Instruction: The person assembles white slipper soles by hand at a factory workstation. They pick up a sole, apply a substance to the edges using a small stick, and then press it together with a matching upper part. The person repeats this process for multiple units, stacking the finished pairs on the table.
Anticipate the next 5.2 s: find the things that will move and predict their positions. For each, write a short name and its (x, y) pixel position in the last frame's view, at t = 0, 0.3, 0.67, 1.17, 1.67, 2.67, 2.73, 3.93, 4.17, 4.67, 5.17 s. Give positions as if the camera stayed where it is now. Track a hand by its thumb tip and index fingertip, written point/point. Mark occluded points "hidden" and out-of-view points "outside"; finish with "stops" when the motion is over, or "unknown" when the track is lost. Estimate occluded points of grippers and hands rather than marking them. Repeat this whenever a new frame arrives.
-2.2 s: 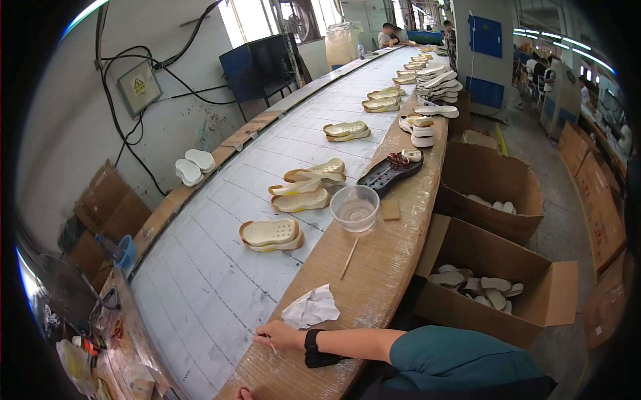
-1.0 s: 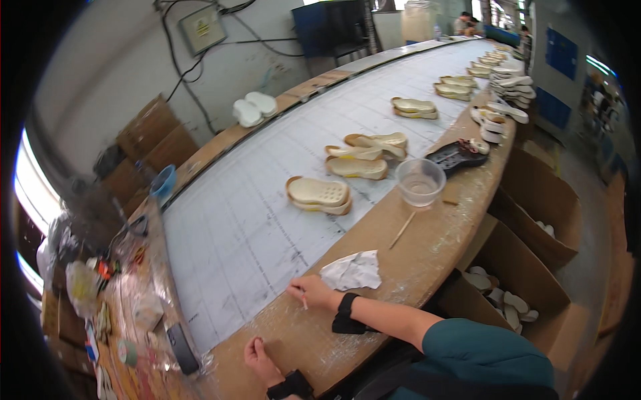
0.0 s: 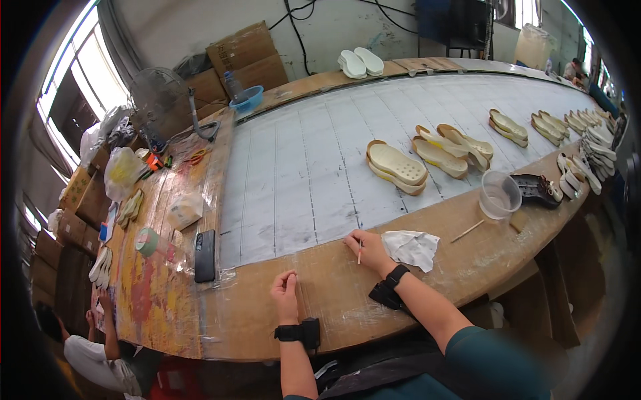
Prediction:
left hand: (292, 275)/(294, 272) (291, 276)/(292, 272) (292, 276)/(293, 273) (292, 276)/(293, 272) (293, 276)/(294, 273) (297, 275)/(299, 272) (298, 275)/(299, 272) (298, 272)/(301, 270) (300, 274)/(299, 271) (305, 273)/(303, 270) (306, 273)/(305, 269)
right hand: (347, 238)/(349, 240) (346, 238)/(348, 241) (346, 239)/(349, 241) (348, 239)/(350, 241) (349, 239)/(350, 239) (355, 237)/(356, 238) (355, 237)/(357, 237) (359, 236)/(359, 237) (356, 238)/(356, 240) (357, 234)/(360, 238) (359, 234)/(363, 237)

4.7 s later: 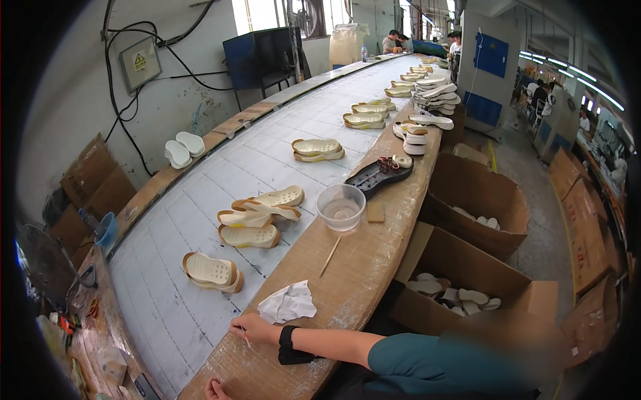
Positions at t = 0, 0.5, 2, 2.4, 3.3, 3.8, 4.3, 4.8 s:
thin stick with blue tip: (245, 337) (247, 335) (257, 326) (260, 322) (266, 314) (269, 311) (271, 309) hidden
left hand: (214, 382)/(214, 379) (214, 381)/(215, 378) (223, 372)/(222, 369) (226, 368)/(225, 366) (232, 361)/(231, 358) (235, 358)/(234, 355) (236, 359)/(235, 355) (245, 354)/(243, 350)
right hand: (231, 330)/(236, 330) (232, 329)/(238, 328) (241, 318)/(244, 318) (244, 314)/(246, 314) (250, 307)/(253, 307) (253, 303)/(256, 303) (257, 301)/(259, 302) (260, 287)/(261, 291)

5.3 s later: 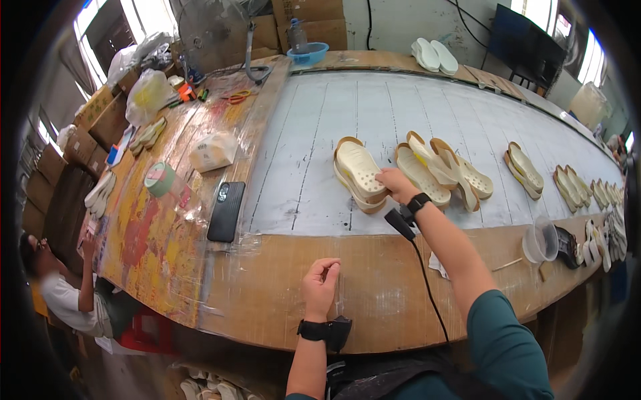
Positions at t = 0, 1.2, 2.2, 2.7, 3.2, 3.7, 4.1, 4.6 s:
thin stick with blue tip: hidden (437, 308) (418, 335) (478, 168) (480, 200) (478, 250) (468, 308) (447, 349)
pair of white and tan soles: (361, 174) (378, 261) (328, 297) (314, 293) (313, 294) (359, 325) stops
pair of white soles with yellow trim: (441, 166) (441, 166) (441, 166) (430, 156) (414, 152) (385, 270) (387, 295) (367, 331)
left hand: (337, 265)/(339, 262) (398, 338)/(369, 292) (322, 313)/(337, 289) (308, 304)/(285, 288) (308, 308)/(284, 292) (403, 334)/(356, 283) (405, 360)/(366, 309) (331, 333)/(354, 303)
right hand: (375, 177)/(372, 175) (410, 299)/(398, 266) (396, 347)/(392, 302) (458, 176)/(463, 164) (426, 159)/(422, 153) (439, 290)/(407, 273) (440, 320)/(422, 287) (403, 374)/(436, 315)

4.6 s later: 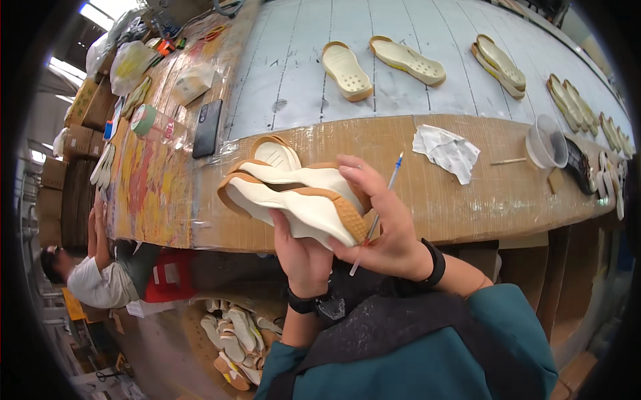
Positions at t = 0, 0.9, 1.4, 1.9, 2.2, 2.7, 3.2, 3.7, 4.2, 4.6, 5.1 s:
thin stick with blue tip: (376, 218) (394, 240) hidden hidden hidden hidden hidden hidden hidden (521, 237) (538, 239)
pair of white soles with yellow trim: (295, 200) (277, 214) (273, 176) (288, 180) stops
white sole with yellow trim: (347, 70) (347, 70) (334, 61) (379, 56) (381, 63) (368, 80) (390, 166) (407, 173) (409, 180) (446, 215) (484, 233)
white sole with yellow trim: (408, 60) (408, 60) (408, 60) (408, 60) (408, 60) (353, 101) (356, 177) (370, 183) (362, 204) (445, 162) (490, 177)
left hand: (270, 208)/(296, 181) (255, 210)/(276, 172) (262, 173)/(258, 162) (264, 189)/(236, 172) (261, 200)/(242, 183) (357, 227)/(330, 178) (398, 222)/(371, 184) (410, 223)/(386, 185) (394, 209)/(386, 178) (372, 197)/(386, 168) (379, 211)/(408, 182)
right hand: (332, 249)/(344, 167) (361, 248)/(356, 216) (347, 97)/(346, 85) (405, 49)/(399, 46) (408, 65)/(408, 54) (409, 105)/(382, 102) (436, 206)/(407, 191) (447, 215)/(417, 194) (462, 208)/(444, 178) (470, 291)/(509, 167) (527, 245)/(521, 161)

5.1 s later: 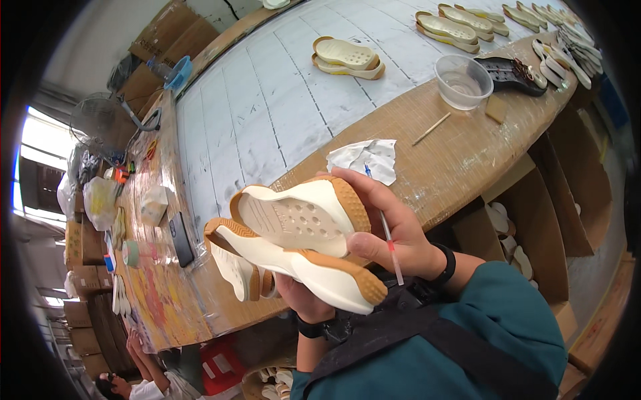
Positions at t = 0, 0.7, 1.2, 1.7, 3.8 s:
thin stick with blue tip: (387, 232) (406, 254) hidden hidden hidden
pair of white and tan soles: (277, 274) (277, 274) (277, 274) (261, 269) (314, 209)
pair of white soles with yellow trim: (238, 274) (238, 274) (238, 274) (222, 298) (285, 254)
white sole with yellow trim: (295, 265) (277, 261) (210, 259) (211, 323) (309, 292)
white sole with yellow trim: (298, 215) (261, 240) (219, 258) (212, 315) (280, 275)
left hand: (273, 264)/(289, 231) (259, 243)/(282, 211) (196, 251)/(209, 242) (215, 318)/(224, 306) (320, 309)/(318, 300)
right hand: (353, 252)/(335, 174) (377, 295)/(368, 261) (269, 247)/(265, 231) (240, 251)/(239, 257) (305, 189)/(301, 201)

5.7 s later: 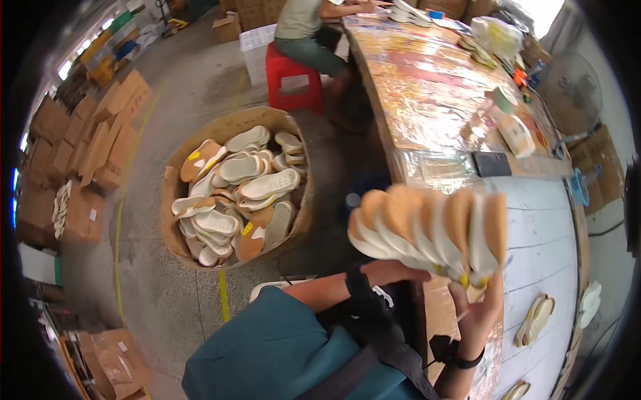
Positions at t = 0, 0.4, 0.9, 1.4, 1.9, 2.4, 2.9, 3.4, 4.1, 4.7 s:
thin stick with blue tip: (464, 312) (398, 248) (488, 358) (494, 359) (501, 359) (509, 360) (512, 368) (514, 377) (513, 366) (512, 356)
white sole with tan edge: (539, 319) (539, 319) (539, 319) (539, 319) (531, 301) (487, 343) (483, 336) (501, 350) (456, 319) (472, 338)
white sole with tan edge: (527, 324) (527, 324) (527, 324) (527, 324) (527, 324) (527, 324) (527, 324) (527, 324) (528, 299) (502, 351)
crumpled white tissue: (484, 360) (484, 360) (495, 364) outside stops
left hand: (425, 283)/(431, 264) (252, 162)/(292, 154) (391, 190)/(398, 191) (477, 275)/(479, 275) (507, 289)/(508, 269) (514, 305)/(518, 302) (544, 299)/(542, 293) (483, 332)/(500, 319) (452, 311)/(466, 300) (511, 326)/(524, 308)
right hand: (449, 287)/(488, 254) (362, 261)/(384, 204) (483, 352)/(494, 347) (522, 357)/(522, 351) (512, 332)/(517, 326) (519, 333)/(519, 322) (476, 355)/(462, 343) (516, 361)/(528, 352) (516, 310)/(519, 311) (524, 334)/(530, 321)

